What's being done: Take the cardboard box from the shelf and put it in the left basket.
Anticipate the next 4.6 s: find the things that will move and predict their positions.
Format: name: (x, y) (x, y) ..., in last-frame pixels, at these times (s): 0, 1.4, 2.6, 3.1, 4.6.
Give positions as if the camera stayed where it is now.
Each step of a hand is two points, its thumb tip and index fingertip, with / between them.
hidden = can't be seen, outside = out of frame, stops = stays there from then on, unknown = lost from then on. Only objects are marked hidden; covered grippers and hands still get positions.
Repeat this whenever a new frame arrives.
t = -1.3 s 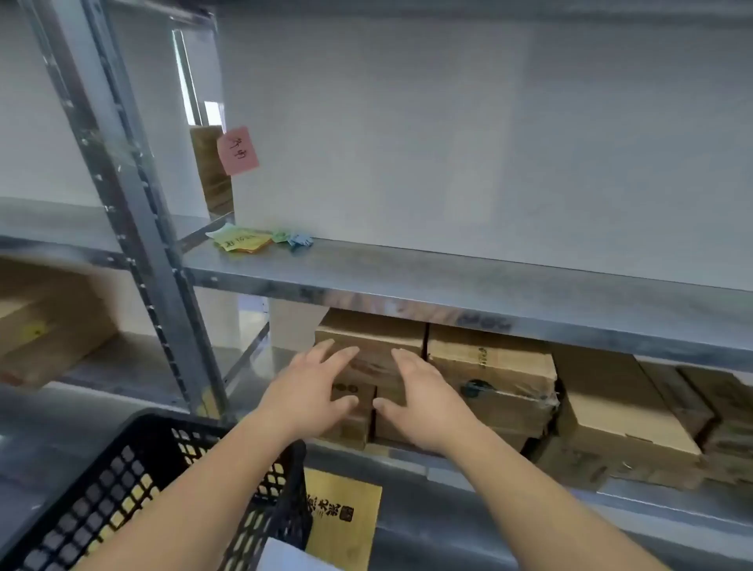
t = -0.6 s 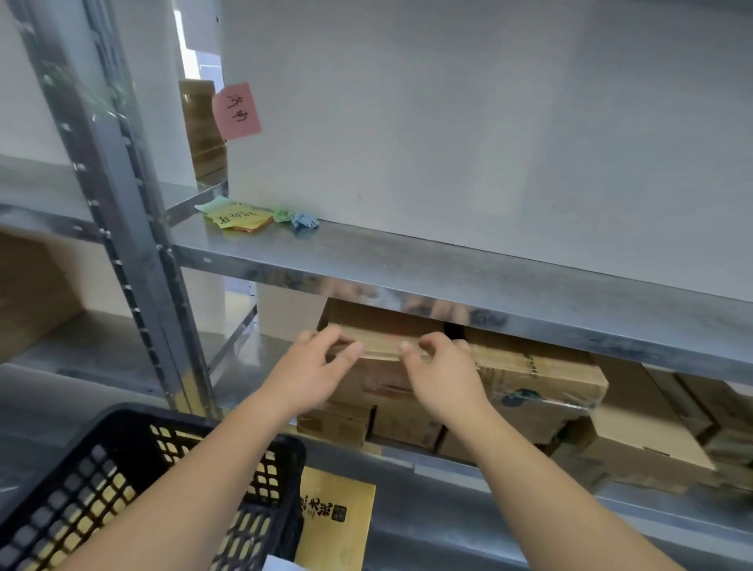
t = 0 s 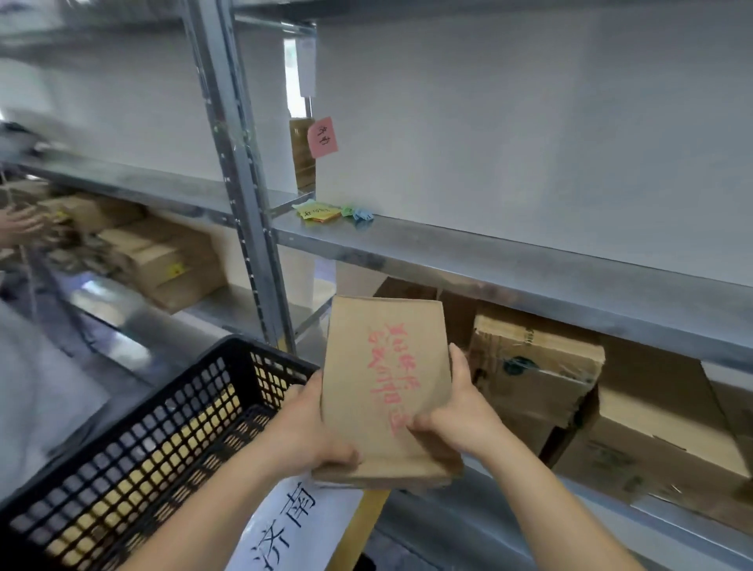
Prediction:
left hand: (365, 462)/(341, 377) outside unknown
right hand: (399, 421)/(449, 335) outside unknown

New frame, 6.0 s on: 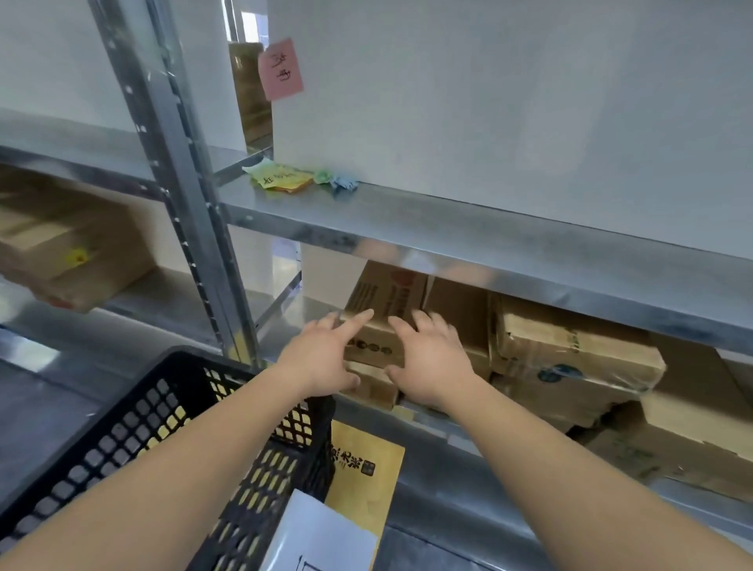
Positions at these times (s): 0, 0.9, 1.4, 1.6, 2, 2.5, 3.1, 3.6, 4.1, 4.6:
cardboard box with red logo and yellow note: (384, 312) (357, 300) (332, 303) (343, 308) (382, 330) (405, 444) outside hidden hidden hidden
left hand: (362, 379)/(372, 305) (356, 330)/(332, 285) (326, 332)/(317, 304) (324, 352)/(306, 305) (355, 336)/(293, 283) (346, 438)/(267, 422) outside unknown
right hand: (386, 365)/(391, 313) (374, 320)/(377, 289) (346, 332)/(353, 268) (355, 336)/(367, 261) (371, 331)/(367, 277) (358, 355)/(352, 326) outside unknown

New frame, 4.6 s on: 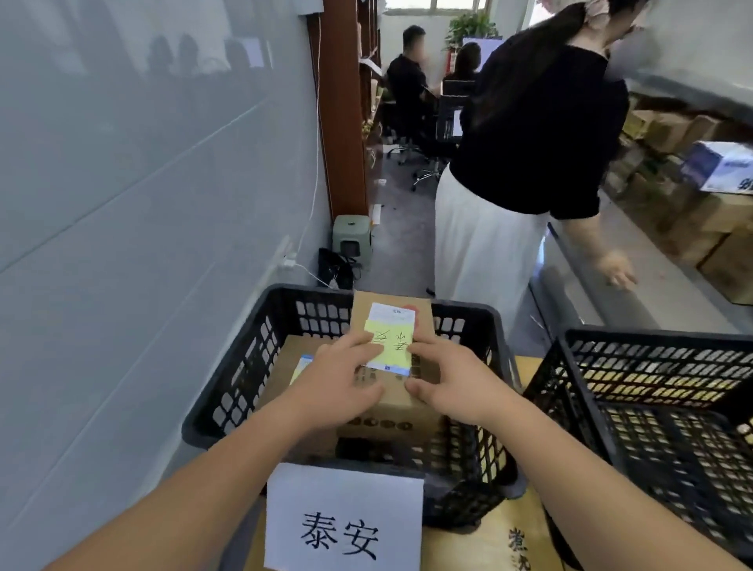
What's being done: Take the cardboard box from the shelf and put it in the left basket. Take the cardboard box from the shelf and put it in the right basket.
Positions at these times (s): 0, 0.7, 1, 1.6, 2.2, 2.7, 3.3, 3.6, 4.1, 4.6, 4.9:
cardboard box with red logo and yellow note: (392, 365) (388, 382) (383, 381) (389, 392) stops
left hand: (381, 381)/(381, 341) (378, 411)/(380, 376) (373, 410)/(377, 382) (423, 402)/(440, 338) outside outside outside outside outside outside outside
right hand: (405, 380)/(405, 341) (403, 412)/(398, 368) (400, 415)/(394, 367) (459, 391)/(480, 349) outside outside outside outside outside outside outside

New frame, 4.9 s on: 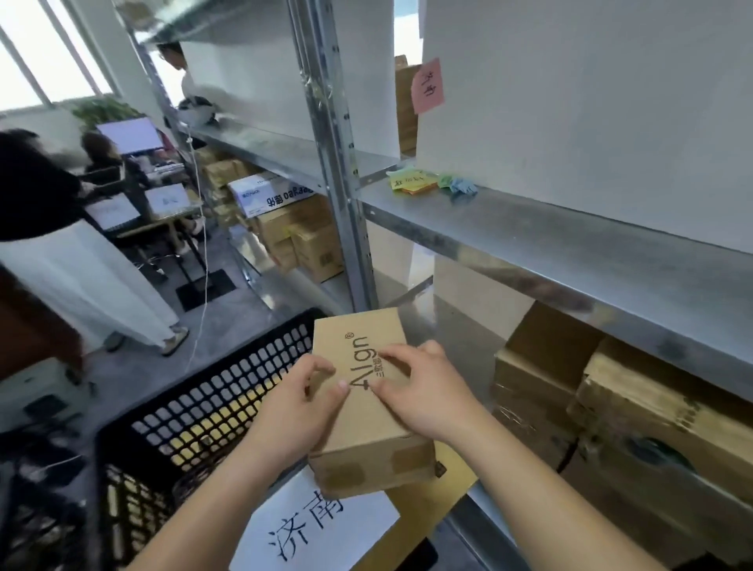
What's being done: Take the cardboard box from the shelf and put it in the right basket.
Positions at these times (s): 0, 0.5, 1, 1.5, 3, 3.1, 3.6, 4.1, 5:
cardboard box printed Algn: (367, 398) (288, 469) outside outside (166, 447) (186, 449) (200, 488) (202, 494) (197, 463)
left hand: (347, 381)/(336, 374) (268, 472)/(184, 380) outside unknown
right hand: (370, 374)/(377, 343) (293, 459)/(314, 349) outside/(34, 522) unknown

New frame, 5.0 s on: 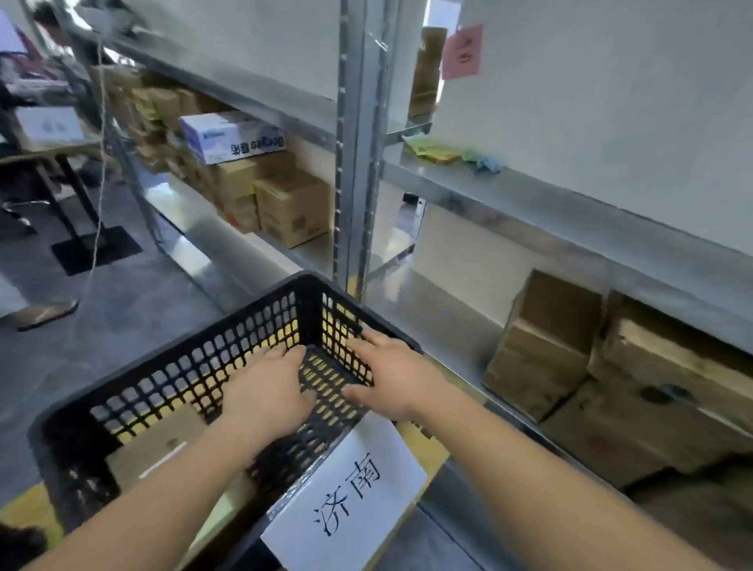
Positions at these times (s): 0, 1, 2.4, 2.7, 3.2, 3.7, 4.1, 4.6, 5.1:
plain cardboard box with blue note: (551, 330) (571, 323) (474, 371) (487, 355) (480, 343) (363, 382) (190, 421) (70, 357) (238, 393)
left hand: (320, 387)/(308, 344) (525, 354)/(544, 320) (459, 392)/(447, 280) (488, 328)/(464, 277) (481, 398)/(447, 280) (379, 467)/(362, 438) (181, 568)/(126, 432) outside (242, 432)/(202, 377)
right hand: (342, 387)/(347, 333) (544, 349)/(575, 318) (483, 386)/(549, 295) (526, 314)/(542, 289) (520, 390)/(543, 271) (414, 432)/(404, 373) (226, 522)/(173, 402) (77, 443)/(16, 319) (263, 415)/(228, 362)

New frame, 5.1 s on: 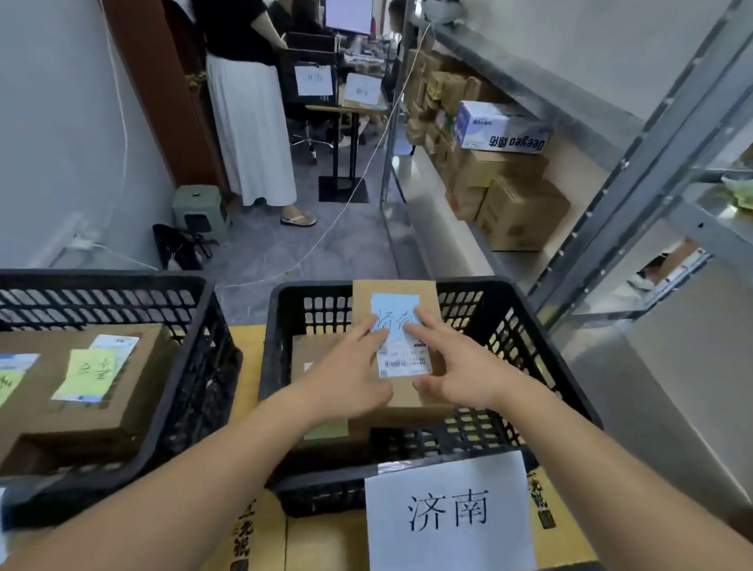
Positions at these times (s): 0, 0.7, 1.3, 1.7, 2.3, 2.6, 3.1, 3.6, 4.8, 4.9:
plain cardboard box with blue note: (398, 350) (395, 381) (391, 380) (393, 373) (392, 361) stops
small cardboard box with colored tape and yellow note: outside outside outside outside outside outside outside (715, 532) (634, 395) (604, 382)
left hand: (393, 383)/(385, 320) (406, 399)/(393, 357) (401, 410)/(390, 369) (400, 402)/(393, 380) (579, 433)/(588, 379) (692, 525)/(721, 474) (739, 554)/outside (688, 543)/(682, 503) (599, 463)/(624, 368) (581, 425)/(586, 374)
right hand: (413, 382)/(408, 320) (420, 395)/(407, 351) (419, 402)/(404, 356) (418, 392)/(410, 347) (653, 471)/(690, 438) (722, 545)/outside (748, 563)/outside (726, 565)/outside (660, 465)/(691, 398) (642, 431)/(641, 394)

